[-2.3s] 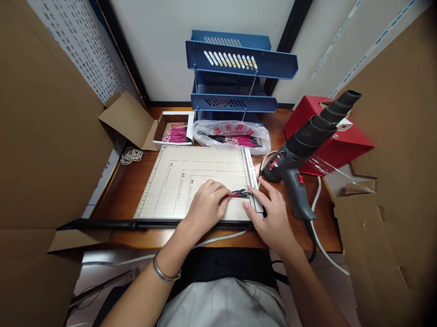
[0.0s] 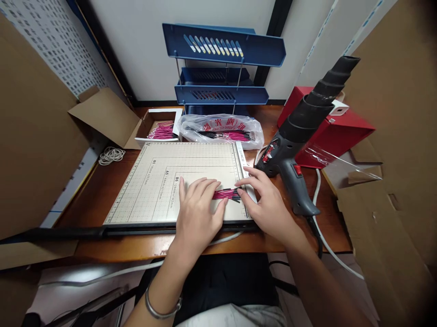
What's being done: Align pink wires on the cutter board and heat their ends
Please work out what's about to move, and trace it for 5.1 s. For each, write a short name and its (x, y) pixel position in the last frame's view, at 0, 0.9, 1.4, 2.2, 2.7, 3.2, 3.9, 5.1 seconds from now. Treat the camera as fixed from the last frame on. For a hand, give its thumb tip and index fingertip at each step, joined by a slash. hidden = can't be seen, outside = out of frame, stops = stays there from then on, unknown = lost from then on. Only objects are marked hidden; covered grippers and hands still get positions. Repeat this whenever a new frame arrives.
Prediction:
bundle of pink wires with black ends: (224, 194) (227, 194) (227, 192) stops
left hand: (224, 198)/(224, 188) (220, 196)/(220, 197) (224, 195)/(226, 191) (241, 209)/(235, 188) (240, 209)/(234, 188) (241, 209)/(233, 185) (242, 209)/(237, 189) (242, 211)/(238, 191)
right hand: (240, 190)/(235, 188) (232, 150)/(230, 153) unknown

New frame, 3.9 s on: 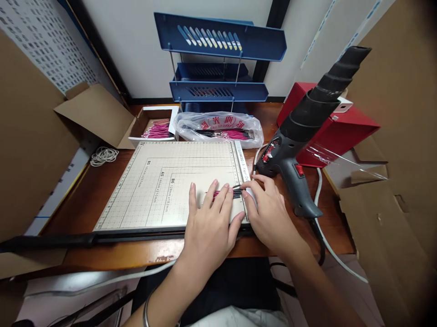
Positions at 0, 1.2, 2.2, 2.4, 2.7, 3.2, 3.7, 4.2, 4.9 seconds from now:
bundle of pink wires with black ends: (228, 192) (228, 194) (232, 191) (231, 191) (232, 191) (229, 194) (231, 195) (237, 191) (229, 189)
left hand: (241, 213)/(236, 191) (241, 215)/(237, 194) (238, 215)/(239, 193) (236, 215)/(238, 194) (237, 215)/(237, 193) (232, 212)/(232, 191) (236, 210)/(232, 188) (241, 210)/(238, 185) (240, 211)/(239, 188)
right hand: (246, 191)/(239, 191) (248, 195)/(241, 191) (246, 197)/(241, 184) (243, 197)/(239, 183) (242, 197)/(237, 183) (241, 197)/(236, 182) (241, 198)/(235, 186) (246, 195)/(238, 178) (245, 195)/(238, 177)

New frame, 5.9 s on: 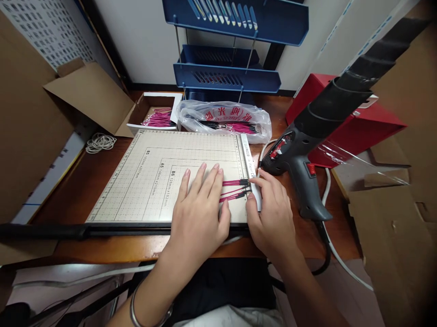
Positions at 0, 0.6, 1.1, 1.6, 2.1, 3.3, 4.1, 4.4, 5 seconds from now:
left hand: (226, 199)/(224, 171) (247, 213)/(246, 188) (244, 211)/(242, 184) (248, 210)/(250, 186) (249, 202)/(249, 177) (234, 202)/(232, 176) (240, 202)/(233, 176) (243, 204)/(238, 178) (240, 219)/(245, 184)
right hand: (254, 194)/(249, 180) (256, 195)/(252, 176) (252, 196)/(249, 176) (254, 194)/(249, 176) (254, 194)/(251, 174) (252, 188)/(247, 175) (247, 181)/(242, 183) (246, 181)/(242, 183) (211, 205)/(220, 174)

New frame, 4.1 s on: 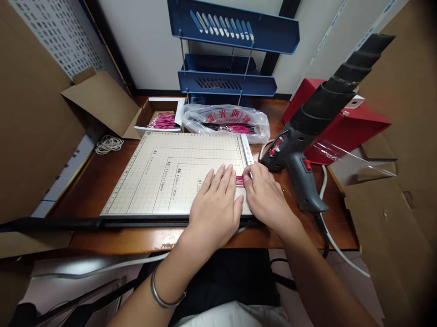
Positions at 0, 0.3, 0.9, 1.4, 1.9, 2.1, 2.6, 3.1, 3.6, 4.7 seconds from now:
bundle of pink wires with black ends: (238, 182) (240, 181) (227, 179) (217, 177) (225, 181) (225, 180) (225, 181) (225, 182) (225, 183) (222, 182)
left hand: (241, 196)/(235, 173) (244, 197)/(239, 174) (242, 213)/(246, 180) (242, 208)/(243, 178) (222, 193)/(223, 175) (225, 193)/(224, 177) (224, 194)/(226, 177) (220, 182)/(224, 178) (220, 181)/(224, 183) (217, 197)/(216, 179)
right hand: (248, 177)/(243, 179) (247, 177)/(243, 179) (216, 197)/(223, 171) (215, 202)/(230, 172) (213, 207)/(229, 177) (212, 208)/(229, 176) (211, 207)/(229, 176) (216, 204)/(227, 178) (220, 202)/(227, 177) (221, 200)/(229, 176)

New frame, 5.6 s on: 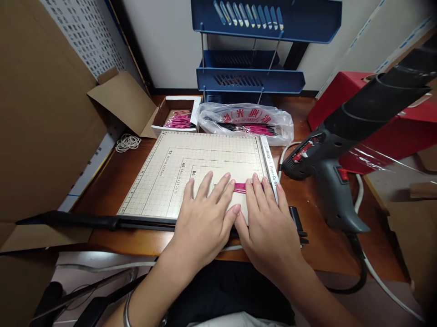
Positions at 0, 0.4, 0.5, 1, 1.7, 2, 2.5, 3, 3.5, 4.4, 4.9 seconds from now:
bundle of pink wires with black ends: (240, 188) (242, 188) (242, 188) (249, 188) (256, 188) stops
left hand: (235, 205)/(235, 183) (245, 205)/(239, 181) (248, 204)/(241, 179) (246, 203)/(248, 180) (258, 204)/(255, 180) stops
right hand: (238, 207)/(247, 181) (246, 206)/(246, 181) (247, 206)/(246, 181) (254, 205)/(257, 174) (268, 191)/(261, 184) (271, 190)/(262, 185) (266, 181)/(263, 184) (268, 177)/(264, 172) (268, 176)/(263, 168) (270, 177)/(269, 165) (272, 187)/(269, 173)

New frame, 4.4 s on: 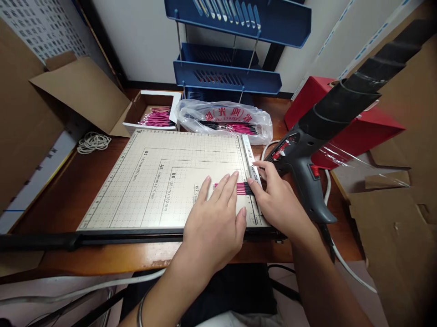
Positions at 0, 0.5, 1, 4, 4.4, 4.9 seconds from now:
dark gray heat gun: (322, 118) (322, 118) (322, 118) hidden (392, 157) (436, 142)
right hand: (252, 177)/(251, 165) (254, 186)/(251, 173) (302, 183)/(318, 160) unknown

